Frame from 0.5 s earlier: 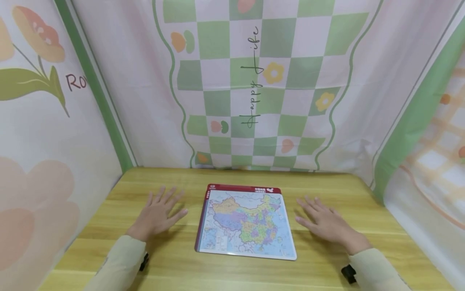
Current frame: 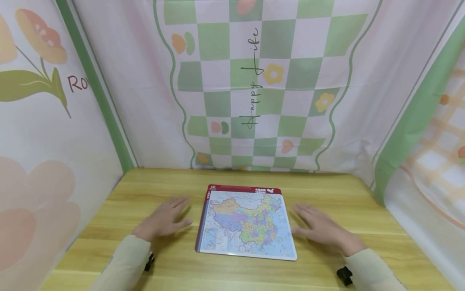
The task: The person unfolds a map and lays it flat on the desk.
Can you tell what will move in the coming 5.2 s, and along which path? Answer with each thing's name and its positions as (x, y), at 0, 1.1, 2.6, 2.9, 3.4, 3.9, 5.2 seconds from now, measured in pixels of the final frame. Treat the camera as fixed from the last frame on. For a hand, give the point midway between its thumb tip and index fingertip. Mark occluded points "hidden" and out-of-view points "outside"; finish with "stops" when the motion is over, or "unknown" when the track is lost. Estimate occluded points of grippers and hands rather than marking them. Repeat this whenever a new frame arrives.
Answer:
left hand: (200, 209) (215, 219) (213, 227) (214, 229) (220, 232) (226, 234) (213, 212)
right hand: (301, 217) (294, 231) (292, 223) (290, 219) (287, 211) (283, 203) (301, 222)

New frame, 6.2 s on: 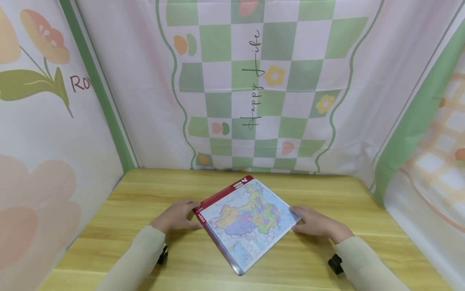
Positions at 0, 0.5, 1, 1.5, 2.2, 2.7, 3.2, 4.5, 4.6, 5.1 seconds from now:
left hand: (212, 216) (211, 221) (211, 227) (212, 236) (214, 215) (219, 204) (221, 207) (220, 216) unknown
right hand: (300, 218) (300, 212) (298, 206) (295, 204) (294, 213) (294, 222) (291, 226) (289, 216) stops

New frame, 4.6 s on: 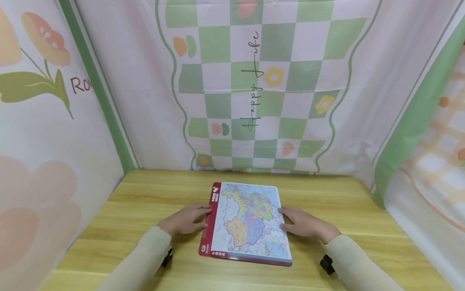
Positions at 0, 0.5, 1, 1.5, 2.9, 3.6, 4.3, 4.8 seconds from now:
right hand: (288, 216) (290, 214) (292, 212) (292, 212) (292, 211) (291, 209) (294, 208) (300, 204)

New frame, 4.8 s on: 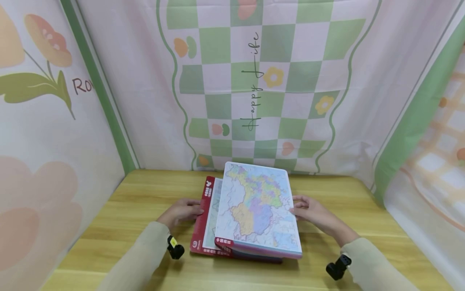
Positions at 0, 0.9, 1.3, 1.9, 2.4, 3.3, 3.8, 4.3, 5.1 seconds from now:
left hand: (213, 207) (198, 206) (192, 207) (181, 206) (173, 204) (162, 205) (154, 204) (147, 204) (148, 206)
right hand: (300, 204) (312, 199) (315, 200) (324, 203) (330, 205) (345, 210) (350, 210) (352, 211) (352, 215)

